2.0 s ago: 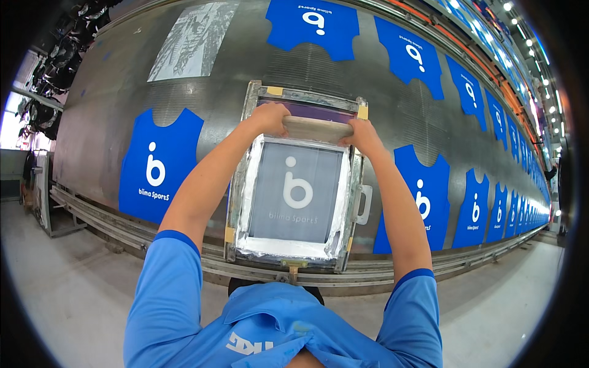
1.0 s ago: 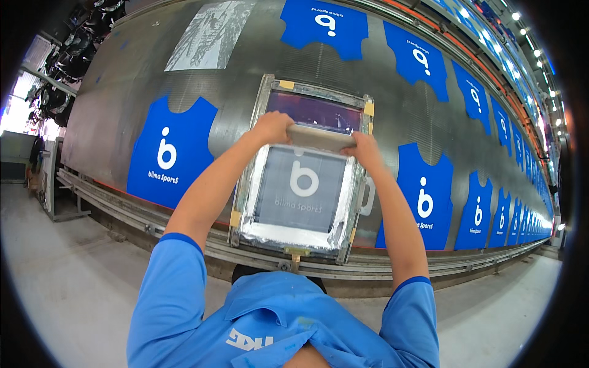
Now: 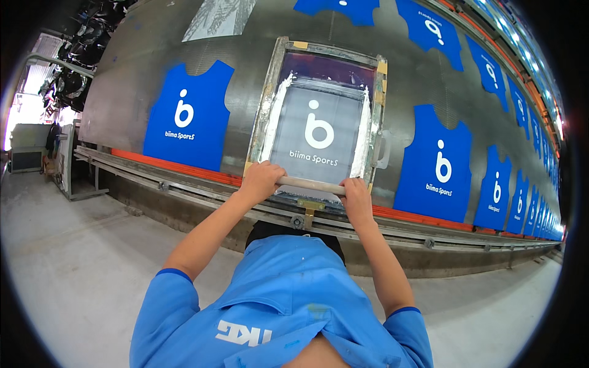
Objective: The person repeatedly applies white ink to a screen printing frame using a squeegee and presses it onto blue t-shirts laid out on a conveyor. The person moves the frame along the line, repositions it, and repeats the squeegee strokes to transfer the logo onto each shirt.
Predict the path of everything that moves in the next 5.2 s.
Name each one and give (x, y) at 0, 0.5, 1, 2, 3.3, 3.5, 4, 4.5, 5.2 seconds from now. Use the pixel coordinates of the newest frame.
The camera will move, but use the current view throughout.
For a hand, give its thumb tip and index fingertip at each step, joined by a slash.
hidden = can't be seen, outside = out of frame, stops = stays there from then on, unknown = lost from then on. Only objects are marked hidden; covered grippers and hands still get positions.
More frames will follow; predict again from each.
screen printing frame: (318, 121) (318, 121) (319, 126) (225, 114) (201, 108) stops
wooden squeegee: (310, 186) (320, 163) (338, 90) (220, 168) (217, 74) (208, 99) (185, 173) (215, 73) (195, 148)
left hand: (280, 184)/(281, 176) (309, 168)/(298, 155) (314, 87)/(325, 80) (200, 174)/(199, 165) (196, 83)/(202, 73) (188, 105)/(191, 99) (166, 175)/(172, 167) (193, 84)/(199, 72) (177, 152)/(178, 147)
right hand: (340, 193)/(344, 184) (338, 170)/(345, 161) (382, 137)/(383, 133) (300, 104)/(299, 103) (232, 80)/(240, 70) (224, 104)/(234, 97) (211, 184)/(203, 172) (233, 80)/(241, 69) (217, 154)/(220, 147)

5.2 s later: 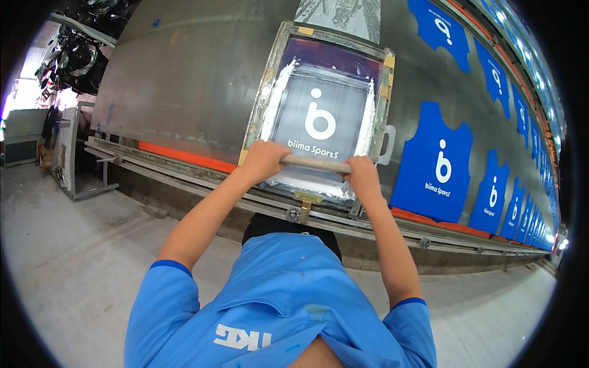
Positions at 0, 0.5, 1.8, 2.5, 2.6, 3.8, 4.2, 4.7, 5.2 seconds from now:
screen printing frame: (321, 112) (321, 112) (321, 112) (321, 112) (321, 112) (327, 114) (328, 119) (335, 119) (346, 115)
wooden squeegee: (314, 164) (341, 72) (329, 162) (308, 155) (313, 145) (335, 101) (305, 188) (213, 121) (246, 124)
left hand: (285, 165)/(286, 158) (310, 74)/(313, 65) (317, 172)/(299, 153) (299, 160)/(283, 143) (303, 151)/(292, 137) (317, 105)/(318, 95) (275, 194)/(291, 184) (196, 131)/(209, 123) (232, 121)/(262, 126)
right hand: (342, 174)/(347, 167) (363, 89)/(374, 81) (344, 175)/(351, 161) (327, 166)/(333, 156) (333, 152)/(339, 138) (386, 113)/(391, 109) (380, 105)/(387, 104) (392, 125)/(400, 122) (409, 192)/(417, 184)

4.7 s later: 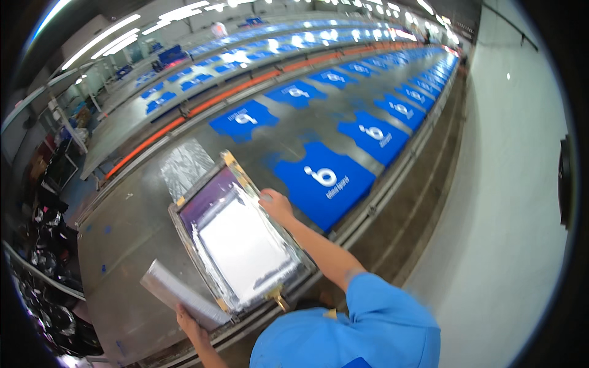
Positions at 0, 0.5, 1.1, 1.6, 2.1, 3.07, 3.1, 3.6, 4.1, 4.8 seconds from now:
screen printing frame: (239, 235) (237, 224) (185, 253) outside hidden outside outside (99, 336) (75, 275) (84, 222)
wooden squeegee: (182, 294) (205, 286) (206, 343) hidden hidden hidden hidden outside (83, 331) (64, 265)
left hand: (177, 305)/(182, 299) (194, 290)/(215, 280) (197, 359)/(201, 337) outside unknown
right hand: (259, 201)/(263, 195) (284, 210)/(284, 203) (280, 179)/(274, 173) outside outside (122, 360)/(123, 360) (123, 356)/(124, 357) (102, 315)/(108, 319) (88, 262)/(91, 266) (105, 224)/(104, 228)

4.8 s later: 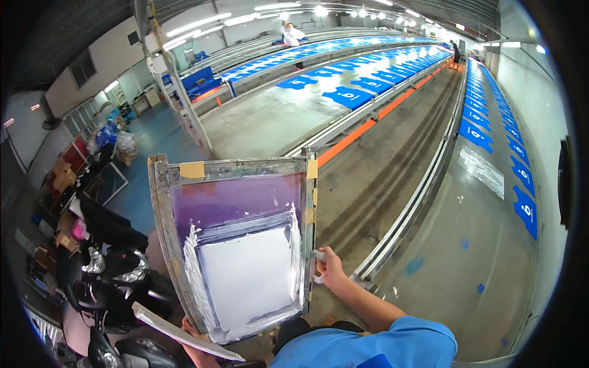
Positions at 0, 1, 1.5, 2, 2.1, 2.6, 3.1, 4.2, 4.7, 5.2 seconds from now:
screen printing frame: (241, 247) (401, 166) (397, 129) (400, 119) (403, 122) (417, 113) (420, 96) (450, 93) (477, 109) (478, 121)
wooden squeegee: (184, 334) (324, 144) (334, 125) (351, 117) (358, 118) (381, 110) (390, 87) (426, 78) (474, 101) (471, 107)
left hand: (188, 322)/(197, 317) (316, 134)/(330, 150) (327, 116)/(336, 127) (345, 111)/(354, 120) (354, 110)/(360, 123) (379, 104)/(383, 113) (388, 84)/(393, 91) (428, 80)/(428, 82) (474, 96)/(475, 104) (472, 103)/(472, 111)
right hand: (322, 250)/(322, 258) (430, 227)/(422, 230) (435, 156)/(430, 158) (437, 133)/(434, 137) (439, 135)/(437, 140) (447, 119)/(446, 123) (445, 96)/(444, 98) (460, 85)/(460, 87) (486, 117)/(488, 122) (480, 122)/(482, 124)

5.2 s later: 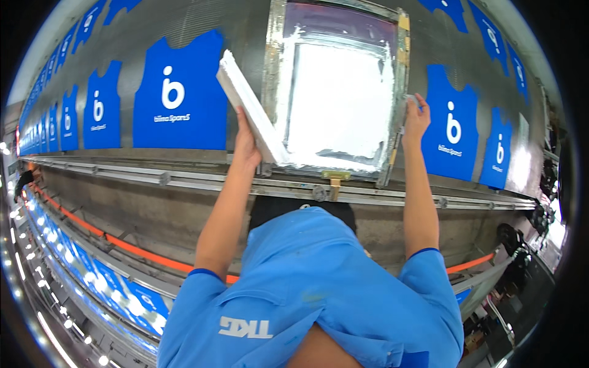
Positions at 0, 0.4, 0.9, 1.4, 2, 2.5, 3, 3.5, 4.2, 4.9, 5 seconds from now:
wooden squeegee: (251, 109) (240, 89) (284, 96) (314, 53) (348, 42) (339, 128) (340, 136) (347, 52) (340, 113) (344, 93) (340, 105)
left hand: (238, 108)/(259, 106) (259, 120)/(246, 101) (275, 143)/(261, 128) (301, 92)/(289, 76) (317, 44)/(320, 33) (307, 130)/(312, 123) (299, 135)/(308, 129) (315, 55)/(316, 44) (306, 117)/(308, 112) (312, 95)/(311, 88) (310, 105)/(309, 99)
right hand: (409, 100)/(415, 96) (401, 95)/(406, 90) (403, 92)/(401, 88) (400, 96)/(400, 91) (375, 57)/(379, 50) (368, 137)/(372, 131) (375, 147)/(374, 135) (373, 66)/(379, 57) (371, 122)/(376, 115) (370, 103)/(378, 97) (368, 114)/(376, 108)

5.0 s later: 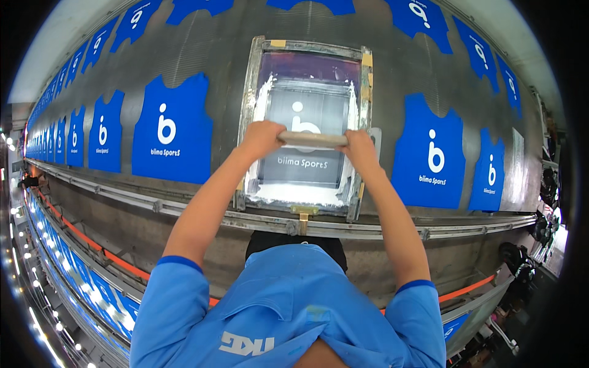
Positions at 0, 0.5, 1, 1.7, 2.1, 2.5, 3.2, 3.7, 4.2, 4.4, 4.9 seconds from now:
screen printing frame: (306, 126) (306, 126) (306, 126) (310, 123) (261, 119) (176, 117) stops
wooden squeegee: (312, 140) (314, 164) (323, 112) (316, 163) (265, 185) (175, 173) (183, 81) (184, 103) (168, 183) (170, 157) (186, 81)
left hand: (283, 141)/(282, 135) (298, 171)/(287, 161) (309, 115)/(296, 106) (286, 170)/(298, 157) (241, 190)/(239, 180) (161, 176)/(158, 168) (164, 93)/(166, 85) (165, 111)/(166, 104) (152, 186)/(155, 177) (151, 161)/(155, 153) (166, 95)/(170, 82)
right hand: (340, 146)/(348, 140) (330, 177)/(340, 166) (365, 122)/(372, 116) (382, 116)/(379, 112) (347, 104)/(346, 102) (235, 110)/(236, 107) (211, 97)/(215, 84) (200, 106)/(209, 100) (193, 189)/(185, 180) (192, 162)/(190, 152) (203, 90)/(213, 77)

